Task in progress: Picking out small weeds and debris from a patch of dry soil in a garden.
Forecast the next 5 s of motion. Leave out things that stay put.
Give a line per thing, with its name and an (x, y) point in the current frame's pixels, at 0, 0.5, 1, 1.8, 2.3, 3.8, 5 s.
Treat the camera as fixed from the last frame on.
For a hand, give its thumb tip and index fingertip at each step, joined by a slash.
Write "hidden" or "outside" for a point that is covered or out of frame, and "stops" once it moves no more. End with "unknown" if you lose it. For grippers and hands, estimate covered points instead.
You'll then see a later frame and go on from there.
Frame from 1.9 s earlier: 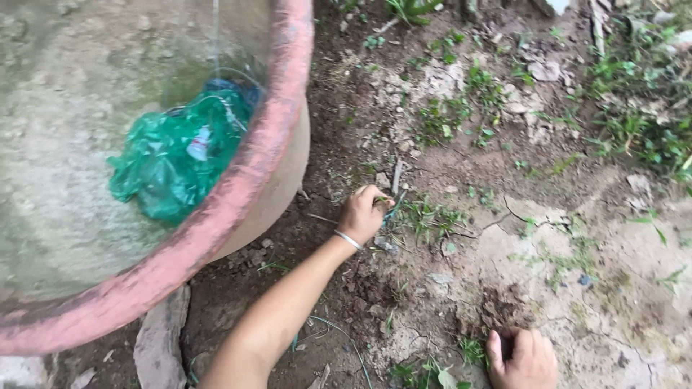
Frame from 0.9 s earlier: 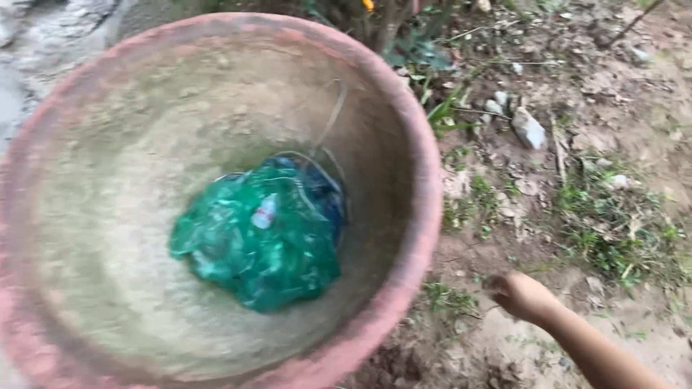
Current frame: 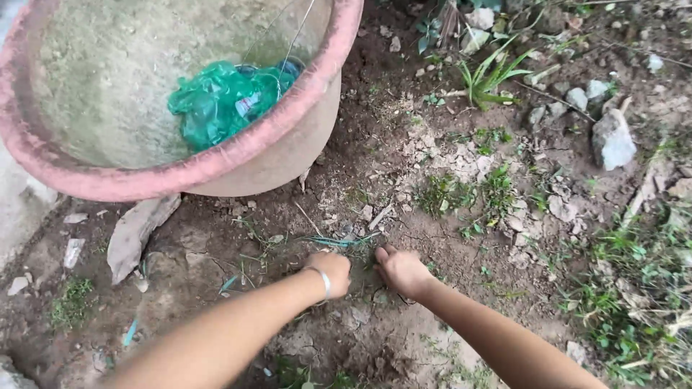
left hand: (347, 284)/(338, 276) (405, 269)/(383, 250) (385, 256)/(381, 258) (390, 265)/(382, 241) (398, 257)/(393, 257) (385, 259)/(386, 256) (378, 276)/(375, 257)
right hand: (378, 270)/(384, 263) (434, 272)/(449, 266) (449, 283)/(470, 276) (408, 284)/(416, 284) (419, 273)/(425, 260) (405, 237)/(402, 228) (382, 237)/(384, 236)

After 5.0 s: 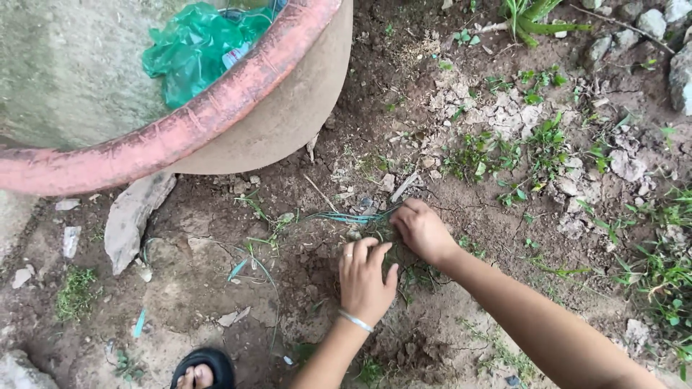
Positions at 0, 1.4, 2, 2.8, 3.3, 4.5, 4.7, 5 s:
left hand: (393, 266)/(388, 246) (412, 250)/(388, 245) (413, 238)/(396, 242) (406, 244)/(400, 256) (454, 285)/(438, 305) (490, 266)/(485, 241) (486, 249)/(482, 247) (488, 242)/(480, 241)
right hand: (395, 222)/(398, 221) (423, 256)/(432, 248) (439, 271)/(457, 256) (450, 338)/(470, 330) (484, 305)/(499, 301) (582, 269)/(586, 273) (547, 269)/(555, 249) (552, 259)/(550, 257)

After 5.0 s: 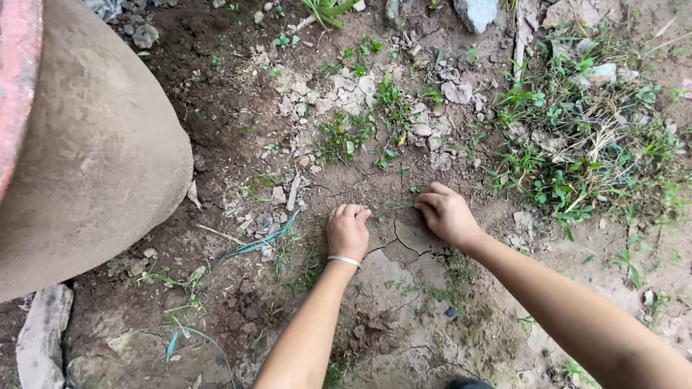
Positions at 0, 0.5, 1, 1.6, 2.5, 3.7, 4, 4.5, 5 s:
small green weed sprig: (414, 190) (414, 190) (414, 190) (414, 190) (414, 191) (478, 143) (508, 142) hidden hidden
left hand: (369, 213)/(364, 215) (380, 220)/(373, 219) (395, 238)/(393, 229) (383, 266)/(379, 259) (384, 266)/(377, 257) (383, 258)/(376, 251) stops
right hand: (421, 203)/(419, 202) (430, 224)/(432, 215) (419, 231)/(425, 228) (420, 203)/(421, 200) (415, 195)/(417, 184) (451, 127)/(448, 129) (480, 119)/(479, 121) (585, 100)/(587, 82) (483, 126)/(480, 126)

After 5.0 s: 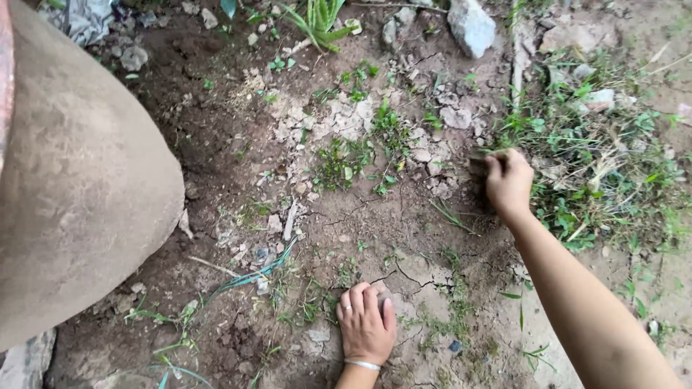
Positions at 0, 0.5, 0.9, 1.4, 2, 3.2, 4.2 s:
long thin grass stem: (451, 216) (446, 213) (442, 211) (437, 209) (448, 219) stops
small tuft of grassy weeds: hidden hidden hidden hidden hidden (461, 313) (485, 357)
left hand: (390, 303)/(381, 289) (387, 300)/(380, 290) (388, 300)/(381, 289) (389, 304)/(380, 291) (389, 307)/(379, 294) (450, 364)/(439, 367) (474, 355)/(478, 342)
right hand: (492, 160)/(489, 160) (412, 194)/(412, 183) (434, 215)/(428, 206) (446, 215)/(442, 213) (443, 265)/(441, 249) (467, 348)/(468, 345) (493, 370)/(500, 369)

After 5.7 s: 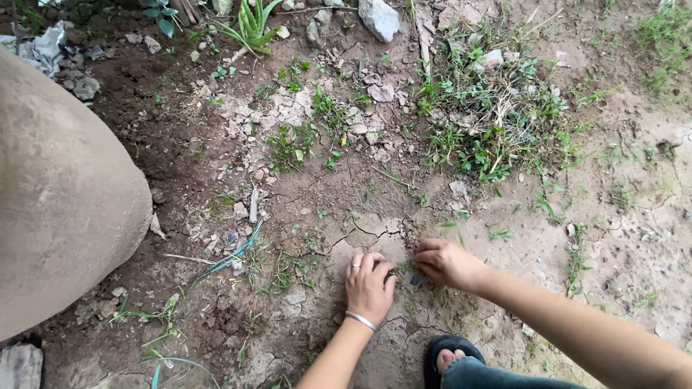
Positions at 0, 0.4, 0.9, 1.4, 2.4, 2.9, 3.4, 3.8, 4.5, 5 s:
small tuft of grassy weeds: (407, 267) (397, 270) (397, 270) (397, 270) (402, 276) (413, 270) (459, 225) (490, 243) stops
left hand: (393, 273)/(391, 265) (377, 272)/(374, 266) (392, 272)/(388, 275) (384, 269)/(382, 256) (395, 259)/(390, 264) (404, 278)/(398, 270) (413, 269)/(407, 269) (424, 275)/(418, 275) (403, 264)/(393, 249) (399, 284)/(395, 259)
right hand: (420, 266)/(416, 261) (424, 272)/(424, 273) (397, 276)/(392, 271) (430, 256)/(425, 248) (403, 269)/(409, 270) (419, 283)/(414, 255) (451, 261)/(449, 259) (475, 287)/(478, 260) (508, 272)/(507, 277) (517, 250)/(517, 248)

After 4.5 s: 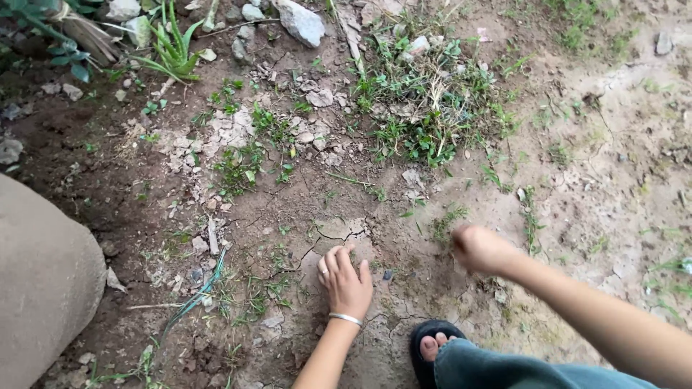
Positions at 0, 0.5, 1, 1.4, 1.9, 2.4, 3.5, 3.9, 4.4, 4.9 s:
small tuft of grassy weeds: (447, 223) (447, 223) (442, 220) (477, 185) (472, 177) hidden hidden hidden hidden hidden
left hand: (364, 261)/(352, 248) (365, 280)/(356, 258) (368, 278)/(363, 259) (368, 279)/(364, 262) (369, 281)/(364, 261) (368, 280)/(363, 260) (381, 277)/(376, 256) (375, 275)/(371, 256) stops
right hand: (462, 247)/(463, 252) (467, 225)/(467, 223) (456, 224)/(446, 219) (477, 190)/(480, 186) (480, 181)/(484, 187) (486, 172)/(498, 160) (517, 244)/(518, 253) (537, 231)/(531, 233) (464, 286)/(465, 279) (476, 289)/(483, 265)

